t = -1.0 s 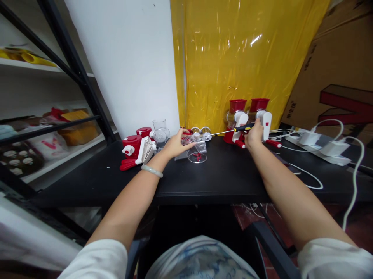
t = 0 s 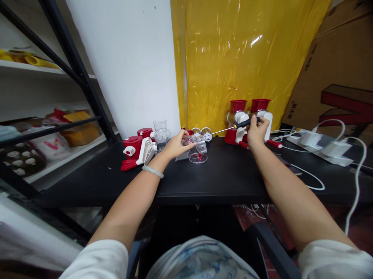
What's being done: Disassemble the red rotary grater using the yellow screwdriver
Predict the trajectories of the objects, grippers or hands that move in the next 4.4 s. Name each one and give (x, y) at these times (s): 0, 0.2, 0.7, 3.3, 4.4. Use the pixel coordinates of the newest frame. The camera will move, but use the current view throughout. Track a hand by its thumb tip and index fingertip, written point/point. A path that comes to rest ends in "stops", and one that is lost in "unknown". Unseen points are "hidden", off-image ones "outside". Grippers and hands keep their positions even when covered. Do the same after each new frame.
yellow and black screwdriver: (235, 126) (235, 125) (235, 129) (238, 129) (227, 136)
clear plastic grater housing: (195, 146) (195, 146) (195, 146) (197, 147) (188, 139)
left hand: (195, 144)/(189, 137) (195, 144)/(189, 137) (195, 144)/(188, 138) (195, 144)/(193, 146) (177, 130)/(179, 136)
right hand: (254, 114)/(256, 117) (254, 115)/(254, 117) (255, 114)/(252, 121) (253, 116)/(256, 122) (236, 123)/(241, 126)

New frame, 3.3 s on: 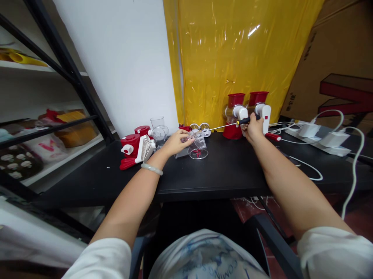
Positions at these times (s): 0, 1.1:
yellow and black screwdriver: (236, 123) (226, 131)
clear plastic grater housing: (195, 143) (186, 135)
left hand: (194, 140)/(191, 142) (175, 127)/(178, 133)
right hand: (252, 110)/(254, 116) (234, 117)/(240, 121)

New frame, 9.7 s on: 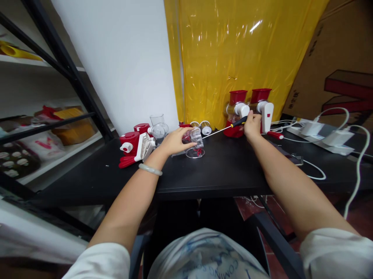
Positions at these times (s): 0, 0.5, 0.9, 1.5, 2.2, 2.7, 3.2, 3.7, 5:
yellow and black screwdriver: (231, 126) (230, 127) (226, 129) stops
left hand: (196, 145)/(194, 129) (194, 145)/(194, 131) (191, 134)/(188, 133) stops
right hand: (250, 112)/(248, 115) (246, 112)/(242, 118) (238, 118)/(235, 121) (232, 124)/(237, 128) (232, 122)/(237, 128) (235, 120)/(236, 127) (242, 114)/(238, 124) (236, 115)/(238, 121) (235, 120)/(237, 124)

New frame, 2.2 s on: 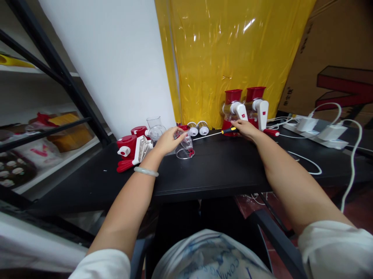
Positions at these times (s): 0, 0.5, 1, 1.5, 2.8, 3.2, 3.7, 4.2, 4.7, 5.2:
right hand: (228, 121)/(233, 126) (231, 119)/(232, 126) (238, 113)/(235, 123) (232, 114)/(234, 120) (231, 119)/(234, 123) (236, 113)/(235, 121) (235, 117)/(235, 120) (234, 119)/(235, 120) (230, 120)/(234, 123) (229, 123)/(232, 130)

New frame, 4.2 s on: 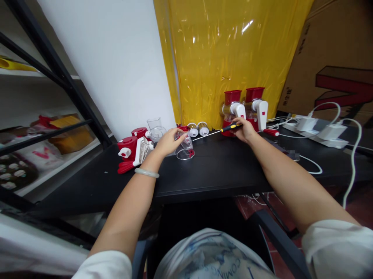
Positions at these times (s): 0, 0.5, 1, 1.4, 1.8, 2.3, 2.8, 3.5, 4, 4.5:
right hand: (234, 120)/(235, 121) (230, 120)/(234, 124) (229, 124)/(232, 131) (230, 131)/(231, 126) (229, 127)/(231, 128) (231, 125)/(233, 133) (234, 125)/(232, 126) (236, 121)/(234, 128) (236, 123)/(233, 126) unknown

